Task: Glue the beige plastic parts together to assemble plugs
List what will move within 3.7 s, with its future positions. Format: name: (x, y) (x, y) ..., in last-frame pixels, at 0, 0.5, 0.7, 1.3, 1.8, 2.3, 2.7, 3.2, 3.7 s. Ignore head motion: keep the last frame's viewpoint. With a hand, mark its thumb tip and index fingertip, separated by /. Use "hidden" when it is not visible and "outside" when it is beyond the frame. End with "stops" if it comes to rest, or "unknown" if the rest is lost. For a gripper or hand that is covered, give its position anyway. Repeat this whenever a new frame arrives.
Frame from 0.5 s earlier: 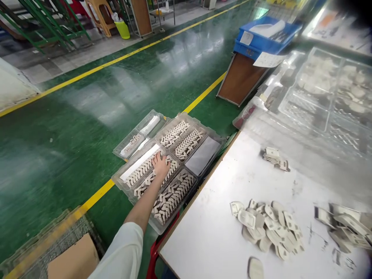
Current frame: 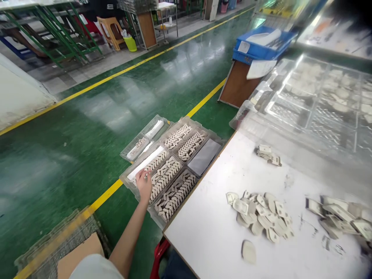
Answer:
left hand: (151, 171)/(148, 168) (137, 213)/(145, 209) (154, 225)/(161, 214) (251, 254)/(253, 244) (243, 248)/(246, 239) (244, 248)/(244, 239) (241, 241)/(236, 228) (246, 243)/(238, 228) (244, 239)/(236, 225)

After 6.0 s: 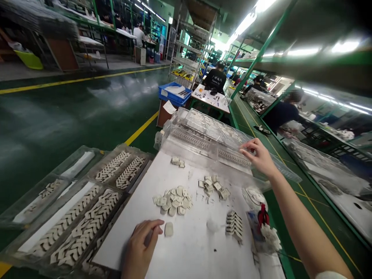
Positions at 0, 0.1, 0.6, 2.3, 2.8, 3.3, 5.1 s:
clear compartment tray of beige pieces: (224, 139) (222, 140) (220, 143) (151, 134) (170, 132) (180, 132) (186, 132)
left hand: (160, 228)/(163, 228) (155, 225)/(159, 226) (173, 126)/(172, 127) (118, 153)/(96, 143) (157, 158)/(143, 153) (196, 167)/(179, 159) unknown
right hand: (239, 151)/(239, 150) (235, 155)/(235, 153) (218, 166)/(216, 165) (207, 124)/(210, 121) (199, 140)/(201, 138) (211, 136)/(214, 134) (238, 150)/(240, 150)

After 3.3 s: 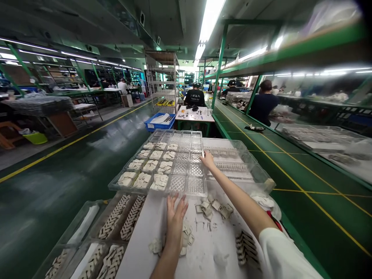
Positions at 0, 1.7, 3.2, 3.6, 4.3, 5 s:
stack of beige plastic parts: hidden (239, 167) (261, 143) outside outside outside
right hand: (197, 154)/(200, 151) (230, 157)/(232, 156) (238, 160)/(236, 140) outside outside outside

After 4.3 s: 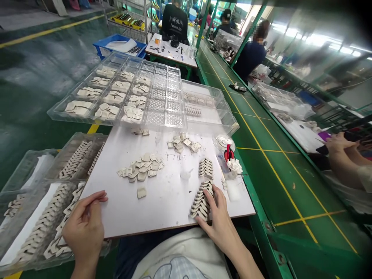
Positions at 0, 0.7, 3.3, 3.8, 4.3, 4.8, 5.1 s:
stack of beige plastic parts: (202, 201) (203, 193) (207, 165) stops
stack of beige plastic parts: (193, 112) (193, 112) hidden (199, 102) (219, 135) (191, 207) (193, 202)
right hand: (200, 213)/(204, 190) (210, 205)/(202, 183) unknown

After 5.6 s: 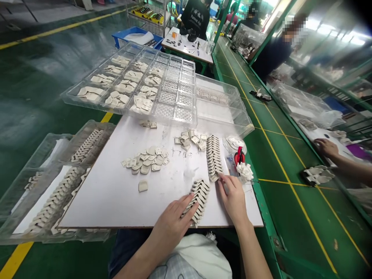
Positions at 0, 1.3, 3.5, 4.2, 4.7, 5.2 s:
stack of beige plastic parts: (197, 201) (212, 212) hidden (213, 192) stops
small bunch of beige plastic parts: hidden hidden hidden (211, 92) outside (237, 226)
left hand: (188, 216)/(198, 204) (210, 222)/(213, 197) unknown
right hand: (221, 182)/(217, 176) (220, 192)/(217, 188) unknown

